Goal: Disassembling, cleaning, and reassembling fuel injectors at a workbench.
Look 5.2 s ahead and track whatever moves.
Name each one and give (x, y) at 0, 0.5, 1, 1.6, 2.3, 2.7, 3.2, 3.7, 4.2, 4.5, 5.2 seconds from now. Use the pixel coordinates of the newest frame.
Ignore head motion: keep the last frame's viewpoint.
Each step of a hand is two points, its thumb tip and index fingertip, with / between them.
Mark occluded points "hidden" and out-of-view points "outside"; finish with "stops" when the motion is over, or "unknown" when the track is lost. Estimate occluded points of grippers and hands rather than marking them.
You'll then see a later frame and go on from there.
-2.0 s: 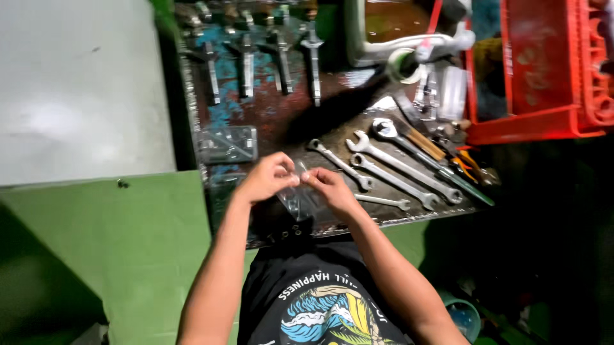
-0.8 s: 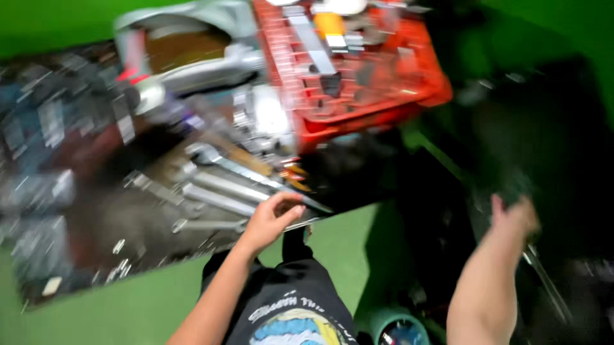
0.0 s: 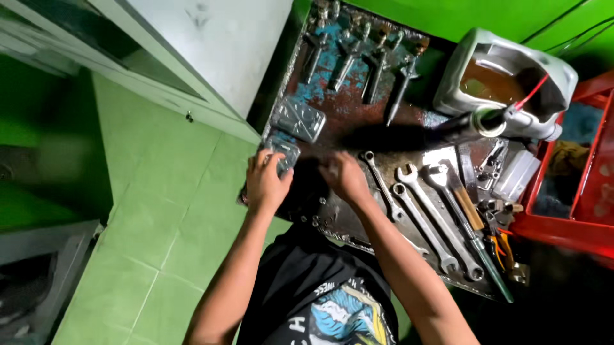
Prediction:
aerosol spray can with red straw: (468, 127) (468, 127) (468, 127) (468, 127) (462, 165) (426, 204) (491, 225) (526, 231) (515, 220) (508, 216) (514, 216)
dark metal fuel injector body: (376, 73) (376, 73) (368, 76) (345, 124) (398, 124) (432, 129) (503, 142) (551, 154) (537, 147) (524, 141) (509, 148)
clear plastic parts tray with thin rod: (298, 119) (292, 130) (298, 126) (298, 132) stops
clear plastic tray with small parts: (280, 156) (277, 171) (272, 176) stops
left hand: (289, 171)/(281, 159) (286, 174)/(282, 167) (304, 162)/(316, 149) (345, 128)/(346, 131) (382, 141)/(380, 127) (403, 144)/(405, 136) (450, 154)/(453, 142) (484, 161)/(497, 150) (472, 156)/(493, 140) (472, 155)/(475, 134) (459, 149)/(459, 146)
right hand: (321, 172)/(326, 166) (297, 154)/(310, 121) (361, 92)/(374, 92) (343, 148)/(340, 149) (486, 159)/(493, 147) (399, 209)/(433, 185) (461, 227)/(486, 205) (496, 234)/(521, 210) (486, 228)/(514, 200) (480, 225)/(506, 196) (483, 219)/(509, 197)

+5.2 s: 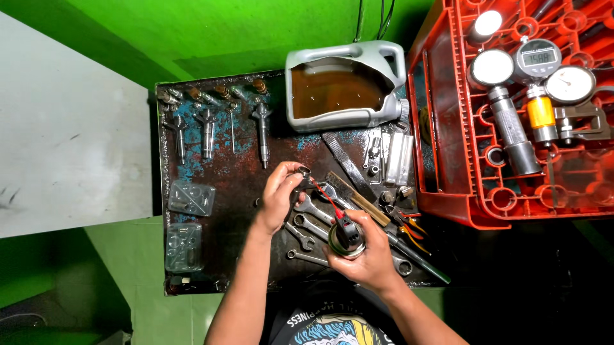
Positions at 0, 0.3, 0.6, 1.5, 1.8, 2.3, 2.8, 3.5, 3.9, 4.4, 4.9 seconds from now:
aerosol spray can with red straw: (346, 239) (349, 238) (349, 239) (346, 240) (348, 240) (347, 241) (347, 240) (336, 236) (334, 237) stops
dark metal fuel injector body: (300, 180) (301, 181) (299, 189) (290, 176) (289, 177) (288, 178) (290, 178) (294, 185) (291, 184) stops
left hand: (299, 176)/(302, 172) (298, 174)/(309, 172) (306, 182)/(307, 169) (302, 182)/(298, 164) (299, 182)/(299, 164) (296, 185)/(296, 162) (294, 182)/(296, 165) (297, 187)/(298, 173) (294, 186)/(294, 170) (297, 187)/(294, 173) (286, 187)/(291, 173)
right hand: (326, 249)/(343, 217) (328, 248)/(345, 217) (331, 249)/(344, 219) (332, 251)/(341, 218) (333, 250)/(344, 219) (333, 254)/(343, 218) (333, 253)/(343, 218) (324, 248)/(330, 215) (323, 252)/(327, 214) (319, 252)/(322, 213) (323, 258)/(322, 218)

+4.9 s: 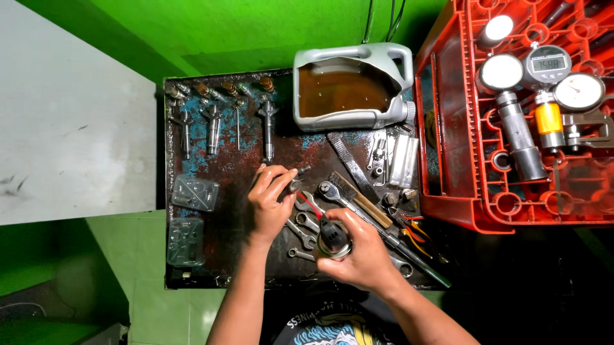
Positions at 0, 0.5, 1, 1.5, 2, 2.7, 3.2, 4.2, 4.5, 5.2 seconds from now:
aerosol spray can with red straw: (333, 240) (333, 238) (331, 238) (334, 238) (338, 244) (349, 248) (346, 251) (359, 244) (362, 238) (358, 238)
dark metal fuel injector body: (292, 184) (291, 185) (289, 184) (290, 182) (282, 180) (278, 180) stops
left hand: (290, 185)/(296, 171) (289, 185)/(293, 171) (300, 187)/(295, 175) (291, 186)/(291, 167) (291, 183)/(285, 168) (257, 169)/(252, 172) stops
right hand: (325, 257)/(326, 217) (325, 254)/(328, 215) (320, 255)/(325, 214) (324, 257)/(326, 218) (327, 259)/(330, 217) (330, 260)/(344, 227) (331, 262)/(340, 228) (344, 259)/(347, 220) (346, 255)/(349, 222) (338, 254)/(347, 225)

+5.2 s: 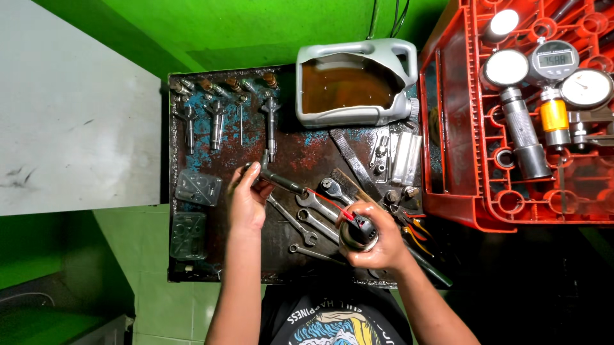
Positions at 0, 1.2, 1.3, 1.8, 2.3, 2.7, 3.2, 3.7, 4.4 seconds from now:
aerosol spray can with red straw: (358, 235) (356, 231) (356, 230) (361, 234) (368, 235) (386, 216) (374, 196) (300, 137) (300, 137)
dark metal fuel injector body: (278, 179) (275, 178) (274, 177) (279, 179) (288, 178) (324, 145) (288, 149) (240, 187) (263, 205)
left hand: (256, 164)/(252, 170) (256, 165)/(251, 173) (255, 164)/(251, 172) (256, 163)/(250, 169) (270, 160)/(265, 165) (308, 125)/(302, 130) (270, 135)/(264, 140) (216, 184)/(220, 188) (251, 191)/(257, 196)
right hand: (338, 250)/(347, 221) (338, 244)/(347, 216) (339, 243)/(347, 216) (347, 245)/(351, 212) (354, 244)/(359, 210) (371, 216)/(382, 189) (358, 201)/(376, 156) (281, 158)/(307, 123) (283, 194)/(268, 192)

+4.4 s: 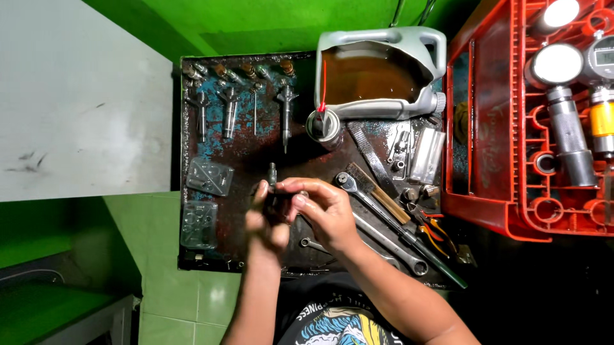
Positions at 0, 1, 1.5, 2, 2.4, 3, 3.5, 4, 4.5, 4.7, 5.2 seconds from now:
dark metal fuel injector body: (279, 196) (318, 229) (312, 231) (305, 247) (306, 249) (298, 250) (286, 251) (288, 240) (284, 233) (282, 231) (251, 230)
wooden-handled wire brush: (377, 194) (372, 186) (368, 178) (333, 248) (347, 229) (324, 247) (319, 253) (318, 242) (312, 241) (341, 220) (312, 224)
left hand: (266, 181)/(271, 186) (319, 237)/(327, 228) (313, 237)/(324, 227) (316, 248)/(323, 237) (313, 255)/(320, 244) (312, 254)/(322, 234) (296, 263)/(311, 226) (302, 251)/(308, 228) (301, 241)/(306, 217) (294, 249)/(307, 224) (262, 245)/(279, 225)
right hand: (302, 188)/(286, 185) (381, 204)/(384, 188) (376, 200)/(382, 186) (348, 232)/(357, 206) (351, 236)/(362, 213) (337, 243)/(354, 218) (335, 238)/(352, 217) (338, 230)/(351, 208) (332, 223)/(346, 201) (348, 217)/(361, 202) (319, 224)/(338, 212)

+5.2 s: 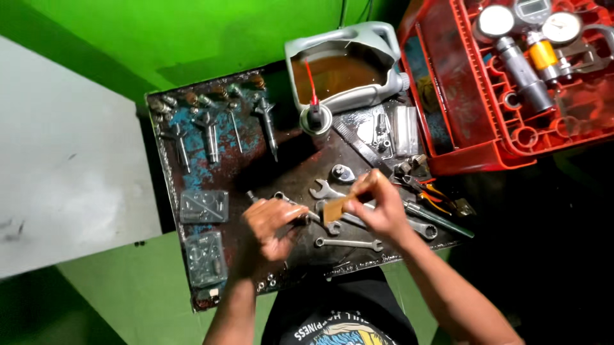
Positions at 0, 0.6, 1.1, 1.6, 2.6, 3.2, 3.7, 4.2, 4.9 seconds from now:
aerosol spray can with red straw: (317, 123) (317, 123) (317, 123) (308, 123) (289, 263) (293, 253) (313, 232) (305, 233) (304, 235)
dark metal fuel injector body: (290, 223) (272, 241) (259, 242) (236, 227) (220, 204) (228, 200) (262, 206) (269, 197) (266, 192)
wooden-handled wire brush: (342, 205) (308, 241) (382, 184) stops
left hand: (306, 234)/(314, 211) (290, 245)/(297, 226) (272, 255)/(278, 236) (247, 239)/(253, 220) (232, 209)/(235, 193) (234, 207)/(242, 185) (252, 208)/(257, 203) (266, 199)/(271, 189) (269, 193)/(274, 181)
right hand: (340, 208)/(354, 193) (323, 232)/(336, 215) (377, 182)/(395, 187) (295, 125)/(320, 90) (281, 273)/(285, 236) (285, 267)/(289, 229) (310, 247)/(310, 211) (302, 250)/(302, 215) (297, 253)/(299, 217)

